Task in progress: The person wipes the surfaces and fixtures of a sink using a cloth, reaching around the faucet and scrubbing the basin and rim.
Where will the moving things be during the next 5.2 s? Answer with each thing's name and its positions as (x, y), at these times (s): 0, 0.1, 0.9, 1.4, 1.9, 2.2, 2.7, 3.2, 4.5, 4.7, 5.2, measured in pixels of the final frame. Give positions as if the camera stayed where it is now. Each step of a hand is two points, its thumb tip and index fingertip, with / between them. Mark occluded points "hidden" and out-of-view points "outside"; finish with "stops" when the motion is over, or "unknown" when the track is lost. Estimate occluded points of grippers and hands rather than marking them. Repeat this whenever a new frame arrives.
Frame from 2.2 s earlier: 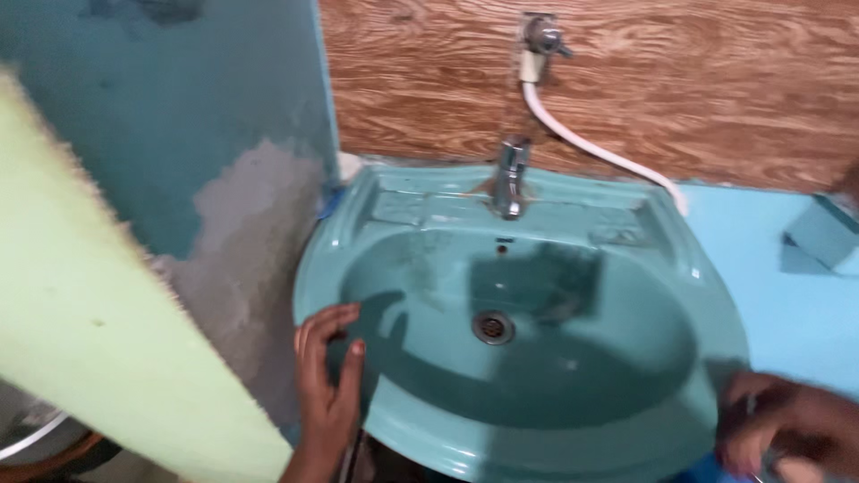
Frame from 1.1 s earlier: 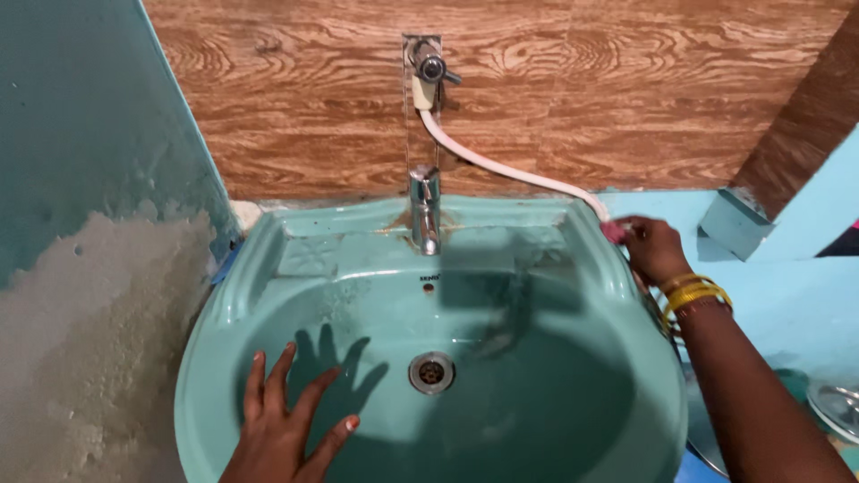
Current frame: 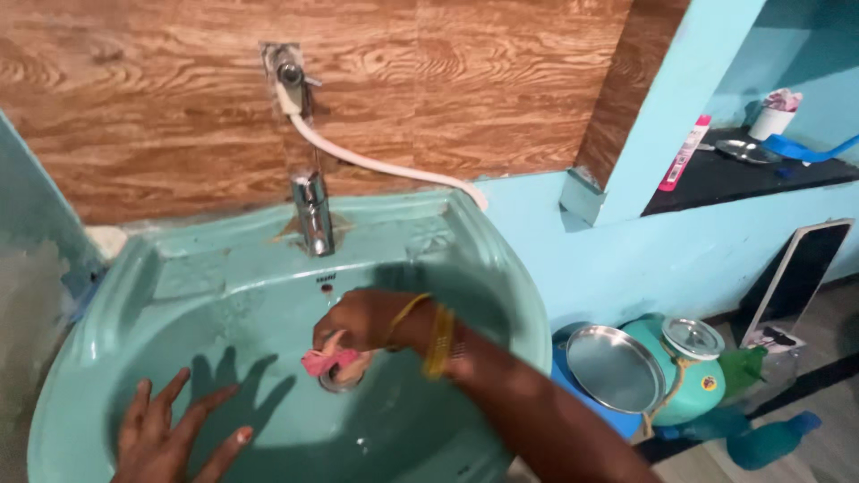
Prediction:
pink and peach cloth: (336, 361) (343, 369) (339, 347) (469, 347) (423, 436) (370, 267) (223, 349) (369, 375) (264, 391) (302, 479) (338, 269)
left hand: (241, 441)/(223, 394) (241, 434)/(215, 397) (243, 439)/(216, 394) (245, 439)/(225, 385) (223, 426)/(213, 378) (223, 422)/(209, 373) (213, 416)/(189, 369) (199, 410)/(180, 361) (190, 415)/(169, 373) (190, 419)/(170, 369) (267, 260)/(263, 252)
right hand: (336, 353)/(323, 348) (341, 359)/(322, 358) (343, 353)/(330, 335) (452, 349)/(461, 360) (411, 441)/(463, 411) (383, 271)/(371, 276) (229, 354)/(232, 340) (348, 373)/(356, 366) (282, 395)/(252, 397) (322, 466)/(301, 475) (347, 253)/(329, 249)

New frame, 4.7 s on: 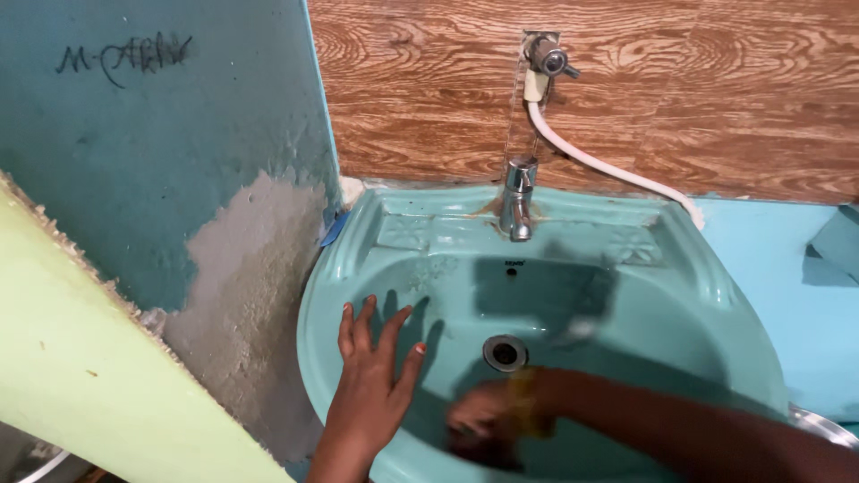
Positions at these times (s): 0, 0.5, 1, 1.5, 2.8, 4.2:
pink and peach cloth: (470, 439) (547, 258) (522, 268) (548, 266) (398, 240) hidden
left hand: (420, 350)/(409, 307) (503, 234)/(493, 226) (507, 245)/(504, 230) (506, 258)/(512, 261) (396, 233)/(384, 234) (394, 228)/(392, 226)
right hand: (489, 435)/(469, 435) (561, 244)/(541, 236) (536, 253)/(524, 250) (562, 231)/(543, 228) (512, 287)/(491, 271) (535, 364)/(516, 354)

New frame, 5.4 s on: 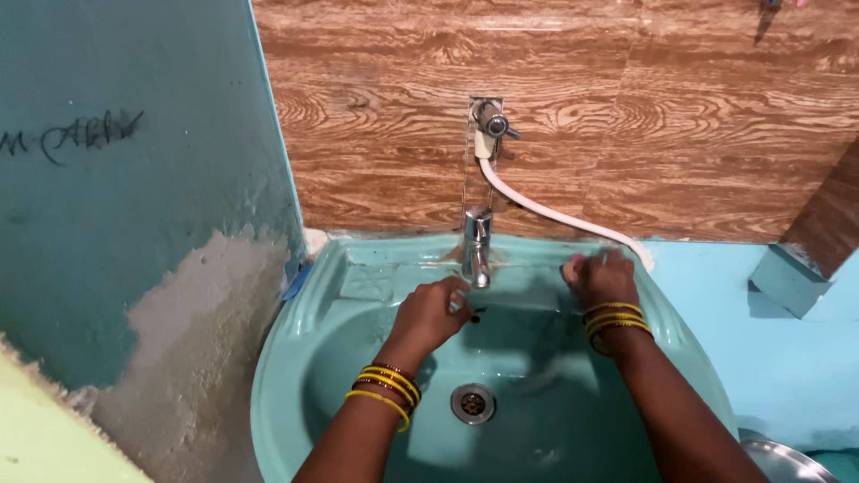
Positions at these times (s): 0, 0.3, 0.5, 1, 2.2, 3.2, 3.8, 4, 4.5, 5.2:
pink and peach cloth: (572, 270) (524, 267) (505, 270) (542, 281) (505, 266) hidden hidden (490, 393) (462, 339) (372, 274)
left hand: (469, 314)/(468, 291) (464, 309)/(462, 292) (460, 304)/(457, 289) (453, 302)/(448, 291) (445, 302)/(439, 294) (380, 247)/(377, 234) (383, 254)/(383, 245) (379, 256)/(379, 248) (447, 332)/(450, 307) (375, 276)/(366, 262)
right hand: (579, 268)/(579, 273) (525, 268)/(521, 263) (517, 275)/(511, 272) (536, 276)/(553, 297) (520, 286)/(499, 268) (385, 301)/(379, 290) (491, 397)/(478, 371) (494, 393)/(469, 360) (474, 328)/(467, 286) (475, 420)/(459, 402)

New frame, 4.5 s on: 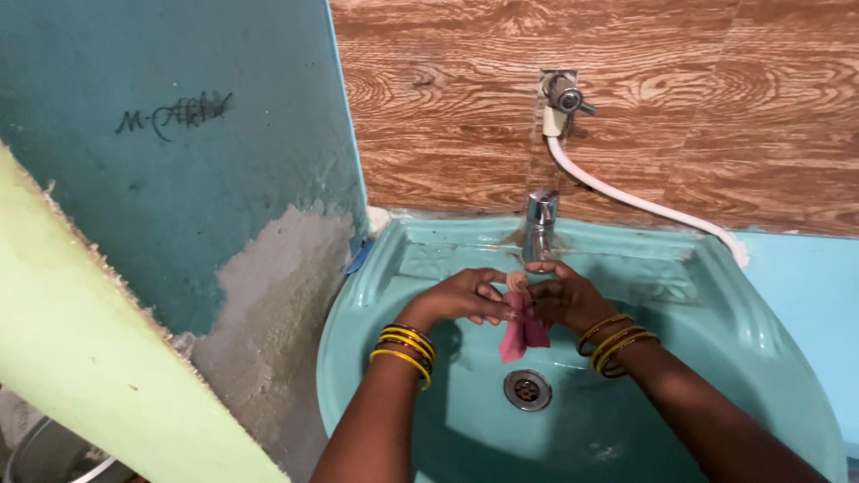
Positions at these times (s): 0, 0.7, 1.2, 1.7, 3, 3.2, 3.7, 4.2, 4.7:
pink and peach cloth: (521, 322) (433, 254) (520, 282) (433, 262) (527, 313) (532, 312) (599, 274) (552, 266) (592, 228)
left hand: (506, 313)/(510, 290) (436, 256)/(428, 241) (514, 277)/(522, 269) (428, 252)/(418, 250) (533, 304)/(539, 299) (533, 302)/(533, 296) (512, 284)/(509, 269) (505, 273)/(501, 261) (508, 273)/(506, 260)
right hand: (533, 311)/(528, 269) (531, 402)/(514, 384) (537, 398)/(525, 384) (534, 398)/(525, 380) (571, 347)/(566, 332) (566, 329)/(552, 308) (597, 253)/(590, 246) (552, 258)/(541, 254) (604, 208)/(588, 194)

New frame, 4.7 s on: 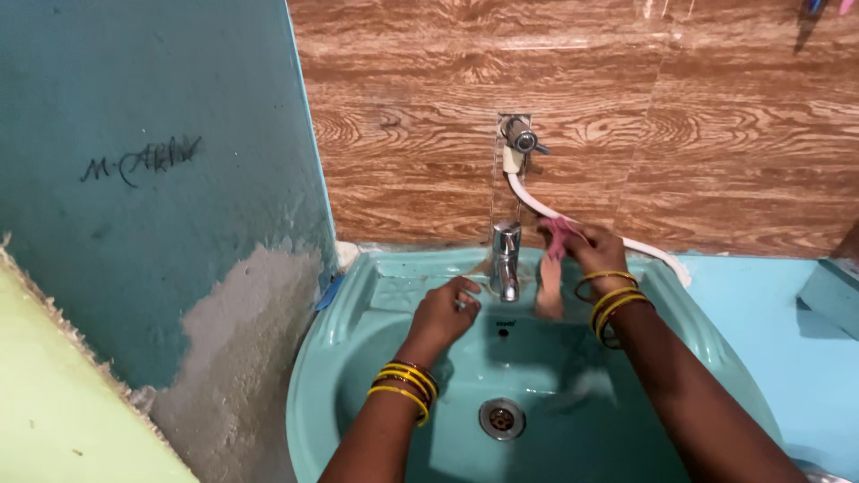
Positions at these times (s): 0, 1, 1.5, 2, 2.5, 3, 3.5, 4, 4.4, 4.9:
pink and peach cloth: (553, 258) (521, 258) (520, 260) (522, 257) (523, 261) (543, 264) (528, 270) (511, 339) (510, 341) (501, 262)
left hand: (477, 304)/(474, 291) (476, 314)/(476, 297) (475, 315)/(474, 299) (478, 319)/(478, 302) (477, 319)/(476, 303) (474, 316)/(474, 301) (479, 319)/(479, 303) (499, 344)/(501, 322) (495, 325)/(497, 327) (505, 265)/(490, 246)
right hand: (563, 238)/(548, 225) (517, 233)/(503, 229) (516, 230)/(494, 220) (521, 230)/(500, 225) (513, 230)/(495, 222) (555, 258)/(539, 245) (543, 256)/(534, 249) (522, 323)/(509, 320) (526, 316)/(517, 320) (544, 327)/(537, 316)

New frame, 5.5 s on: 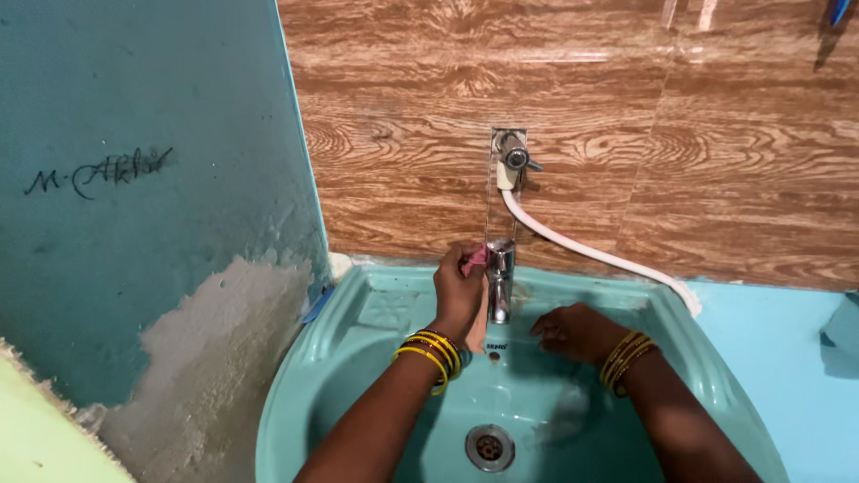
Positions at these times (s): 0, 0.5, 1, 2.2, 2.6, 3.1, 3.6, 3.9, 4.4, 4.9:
pink and peach cloth: (478, 284) (491, 335) (419, 331) (402, 335) (394, 296) (411, 337) (478, 334) (532, 327) (564, 306) (576, 310)
left hand: (481, 263)/(480, 258) (488, 330)/(494, 324) (409, 301)/(410, 287) (388, 308)/(375, 300) (386, 286)/(382, 287) (402, 316)/(399, 313) (454, 315)/(456, 307) (447, 331)/(443, 310) (445, 340)/(449, 316) (442, 339)/(445, 320)
right hand: (546, 348)/(537, 336) (549, 340)/(538, 335) (551, 338)/(537, 331) (550, 336)/(536, 330) (548, 338)/(533, 331) (552, 342)/(536, 332) (480, 363)/(475, 365) (561, 286)/(549, 290) (527, 321)/(516, 303) (566, 308)/(578, 321)

